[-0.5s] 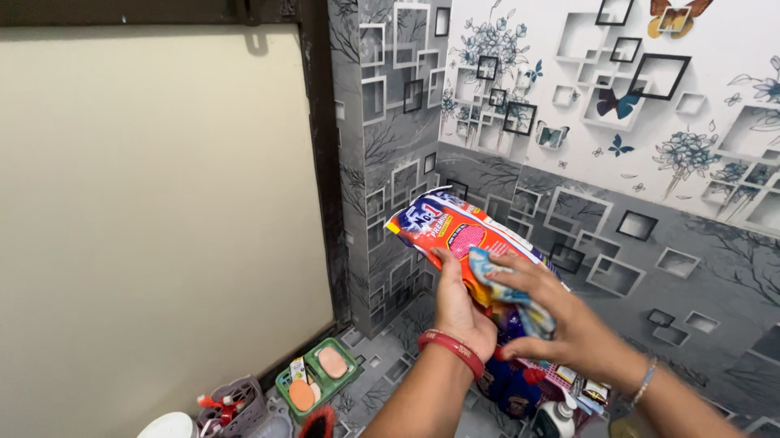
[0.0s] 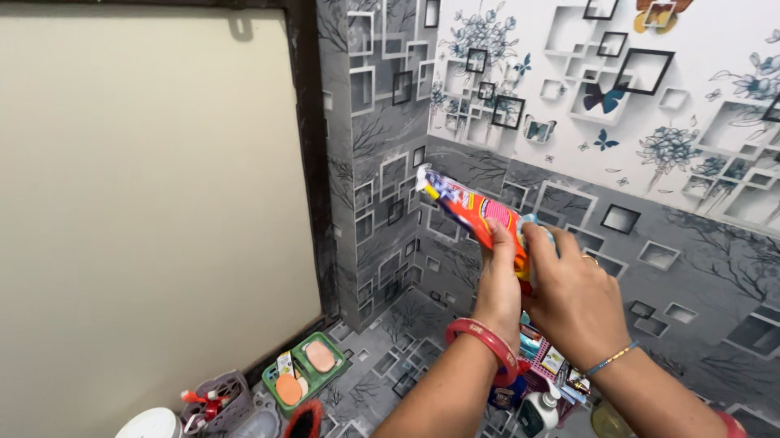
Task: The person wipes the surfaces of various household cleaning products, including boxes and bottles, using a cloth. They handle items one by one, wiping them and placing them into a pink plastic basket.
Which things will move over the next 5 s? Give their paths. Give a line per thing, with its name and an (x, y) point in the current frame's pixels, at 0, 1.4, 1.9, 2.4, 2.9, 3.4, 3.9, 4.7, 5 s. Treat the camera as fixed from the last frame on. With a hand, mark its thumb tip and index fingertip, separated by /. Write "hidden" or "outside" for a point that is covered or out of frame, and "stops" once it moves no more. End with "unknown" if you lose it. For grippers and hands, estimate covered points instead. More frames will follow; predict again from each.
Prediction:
orange and blue No.1 detergent packet: (478, 221) (519, 266) (479, 258) (462, 276) (451, 312) (413, 328) (418, 298) (402, 306) (402, 306)
light blue patterned cloth: (531, 229) (580, 223) (523, 218) (492, 267) (473, 298) (458, 321) (466, 322) (469, 304) (522, 241)
left hand: (491, 224)/(514, 223) (508, 309)/(503, 268) (467, 297)/(457, 257) (448, 269)/(427, 254) (440, 267)/(431, 296) (405, 295)/(398, 310) (392, 271)/(395, 267) (436, 291)/(439, 292) (509, 236)/(531, 238)
right hand: (524, 288)/(530, 226) (574, 219)/(570, 173) (503, 200)/(497, 197) (486, 217)/(471, 210) (455, 271)/(454, 261) (450, 308)/(450, 300) (454, 306)/(450, 304) (461, 280)/(464, 282) (529, 254)/(519, 239)

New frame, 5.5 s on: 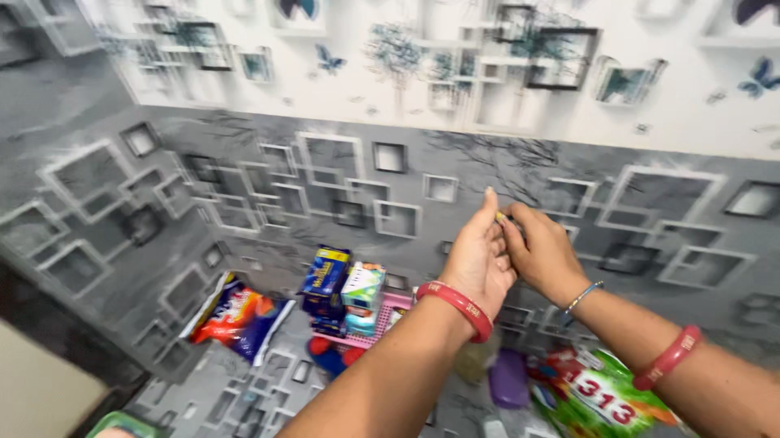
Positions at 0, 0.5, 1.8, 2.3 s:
light blue patterned cloth: (501, 219) (625, 346) hidden hidden
green 1313 detergent packet: (600, 394) (600, 394) (610, 417) (643, 382)
left hand: (486, 198)/(521, 215) (609, 332)/(607, 334) (593, 354)/(584, 348) (565, 380)/(539, 339)
right hand: (508, 226)/(508, 215) (629, 362)/(625, 343) (618, 394)/(624, 390) (653, 363)/(632, 352)

